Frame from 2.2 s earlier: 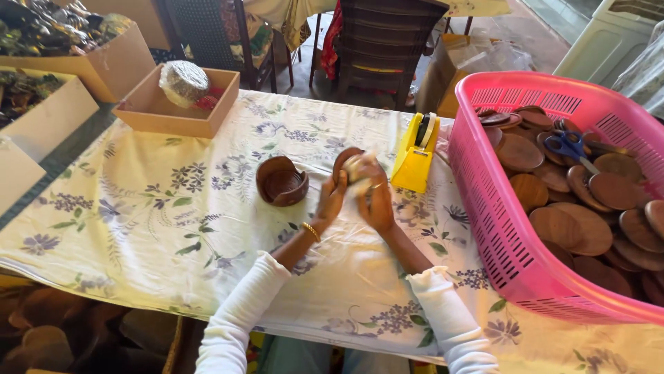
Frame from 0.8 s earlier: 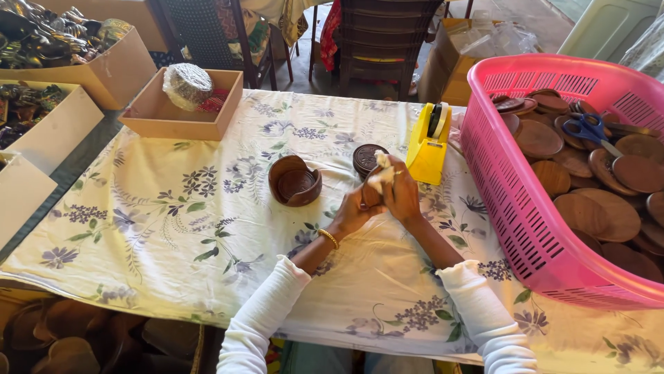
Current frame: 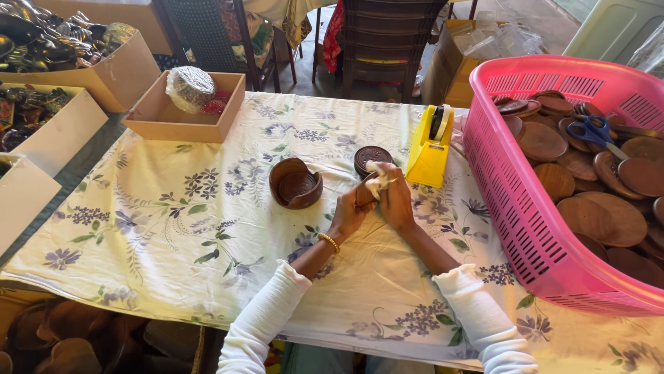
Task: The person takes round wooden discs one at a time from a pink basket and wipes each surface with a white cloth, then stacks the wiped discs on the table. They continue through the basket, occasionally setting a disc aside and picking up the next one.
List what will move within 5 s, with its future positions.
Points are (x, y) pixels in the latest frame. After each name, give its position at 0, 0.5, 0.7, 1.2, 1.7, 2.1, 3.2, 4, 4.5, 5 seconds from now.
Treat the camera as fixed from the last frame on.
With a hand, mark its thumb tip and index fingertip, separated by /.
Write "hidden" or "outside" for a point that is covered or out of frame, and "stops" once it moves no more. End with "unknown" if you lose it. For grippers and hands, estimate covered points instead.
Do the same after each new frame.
white cloth: (377, 179) (376, 178) (371, 174) (374, 176) (382, 176) (363, 182) (364, 182) (377, 177) (352, 195) (374, 173)
left hand: (376, 202)/(371, 180) (372, 197)/(367, 190) (377, 202)/(374, 197) (371, 202)/(374, 191) (375, 200)/(370, 198) (372, 204)/(373, 185) (375, 205)/(370, 184) (372, 197)/(369, 187) (366, 201)/(366, 187) (376, 198)/(381, 193)
right hand: (382, 183)/(380, 164) (380, 177)/(382, 162) (372, 183)/(372, 162) (373, 186)/(379, 159) (381, 175)/(380, 168) (367, 189)/(361, 170) (373, 185)/(369, 174) (378, 183)/(380, 170) (357, 200)/(348, 188) (384, 182)/(375, 157)

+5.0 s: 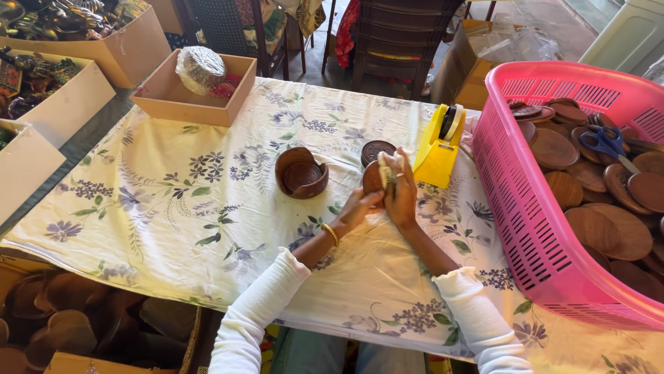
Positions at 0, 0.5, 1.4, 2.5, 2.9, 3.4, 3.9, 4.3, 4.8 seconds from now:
white cloth: (385, 169) (384, 177) (367, 180) (367, 189) (400, 172) (379, 162) (374, 161) (379, 153) (381, 153)
round wooden disc: (373, 180) (374, 183) (362, 177) (382, 191) (390, 197) (377, 188) (364, 179) (367, 169) (364, 171)
left hand: (384, 195)/(389, 190) (365, 174)/(383, 180) (344, 167)/(365, 162) (370, 188)/(374, 192) (386, 192)/(391, 193) (348, 163)/(366, 168) (352, 168)/(366, 163) (345, 168)/(368, 164) (353, 166)/(365, 163)
right hand: (394, 179)/(387, 153) (387, 176)/(386, 150) (367, 183)/(366, 153) (366, 189)/(372, 185) (408, 163)/(411, 146) (354, 189)/(352, 168) (369, 184)/(362, 162) (369, 175)/(382, 144) (369, 176)/(379, 145)

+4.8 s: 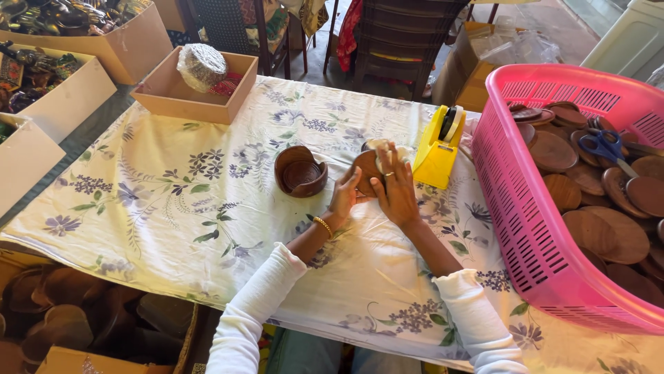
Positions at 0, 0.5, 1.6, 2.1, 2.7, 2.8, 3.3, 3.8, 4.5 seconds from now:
white cloth: (385, 155) (380, 163) (406, 163) (374, 174) (375, 161) (379, 162) stops
left hand: (356, 168)/(369, 164) (351, 168)/(364, 163) (369, 174)/(356, 165) (339, 159)/(365, 160) (348, 162)/(370, 170) (347, 165)/(371, 169) (351, 165)/(364, 161) (345, 165)/(362, 160) (343, 167)/(365, 168)
right hand: (372, 177)/(383, 147) (357, 192)/(359, 163) (404, 166)/(400, 152) (347, 199)/(350, 170) (356, 190)/(370, 153) (359, 189)/(375, 154) (349, 207)/(354, 176) (351, 204)/(361, 163) (353, 197)/(350, 166)

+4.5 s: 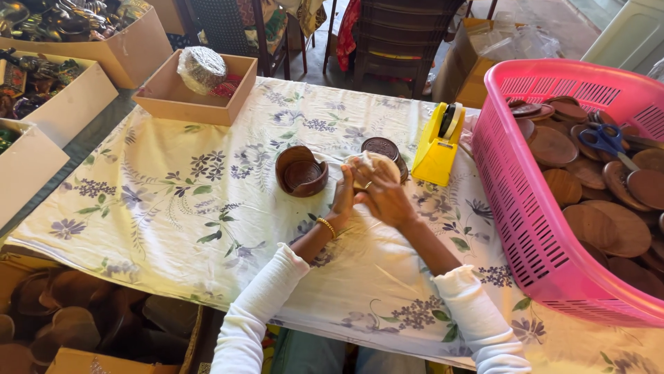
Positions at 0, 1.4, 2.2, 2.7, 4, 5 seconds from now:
white cloth: (378, 166) (372, 177) (376, 167) (396, 168) (392, 166) (381, 179)
round wooden disc: (361, 172) (355, 166) (370, 183) (382, 183) (378, 184) hidden
left hand: (343, 166)/(365, 167) (337, 162)/(344, 168) (355, 170)/(368, 167) (388, 191)/(382, 163) (386, 193)/(382, 179) (371, 202)/(376, 199)
right hand: (353, 196)/(350, 165) (361, 204)/(345, 198) (383, 173)/(380, 157) (396, 169)/(392, 151) (397, 176)/(397, 158) (369, 196)/(353, 184)

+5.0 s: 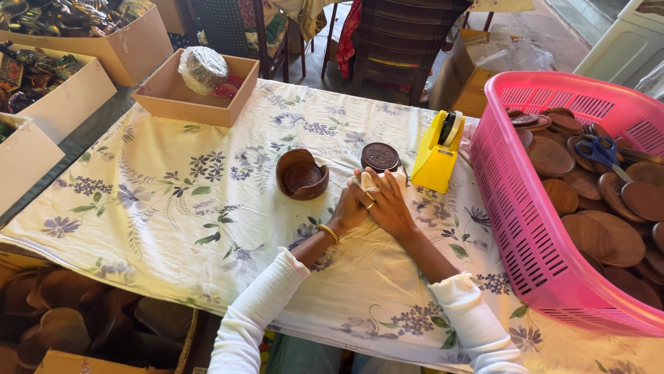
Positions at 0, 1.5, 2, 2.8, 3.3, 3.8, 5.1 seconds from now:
white cloth: (380, 181) (397, 185) (383, 173) (367, 180) (366, 186) (366, 176) (369, 182)
round wooden disc: hidden hidden (374, 194) (365, 170) (369, 173) (371, 176) (363, 173)
left hand: (370, 204)/(374, 201) (379, 203)/(381, 197) (384, 202)/(380, 203) (355, 170)/(368, 163) (350, 168)/(371, 173) (344, 168)/(365, 179) (334, 166)/(355, 168)
right hand: (368, 197)/(353, 184) (379, 193)/(371, 175) (384, 182)/(381, 168) (353, 204)/(357, 172) (359, 197)/(350, 187) (359, 196)/(352, 183) (337, 218)/(341, 185)

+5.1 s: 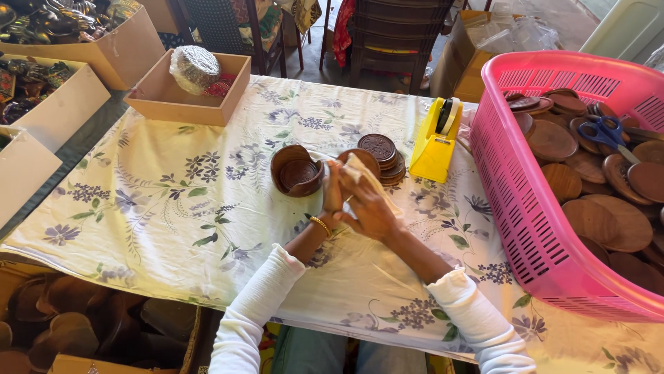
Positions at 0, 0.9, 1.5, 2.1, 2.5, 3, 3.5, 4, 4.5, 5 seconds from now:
white cloth: (363, 177) (380, 158) (376, 169) (378, 161) (380, 177) (370, 190) (377, 184) (376, 181) (371, 157) (349, 177)
round wooden disc: (358, 168) (359, 175) (362, 177) (362, 164) (362, 156) (298, 176) (290, 171) stops
dark carved wooden disc: (377, 148) (377, 148) (377, 148) (377, 148) (377, 148) (377, 148) (377, 148) (375, 165) (364, 168) hidden
left hand: (328, 163)/(350, 163) (337, 167)/(354, 173) (345, 166)/(360, 155) (342, 166)/(365, 163) (360, 162)/(358, 149) (307, 168)/(303, 171) (330, 158)/(322, 155) (357, 185)/(358, 154) (362, 170)/(365, 164) (335, 165)/(365, 162)
right hand: (333, 215)/(334, 181) (348, 199)/(363, 154) (366, 182)/(363, 170) (344, 194)/(344, 169) (386, 167)/(388, 169) (371, 182)/(372, 178) (374, 179)/(381, 154) (365, 188)/(371, 177) (368, 183)/(373, 152) (345, 194)/(347, 163)

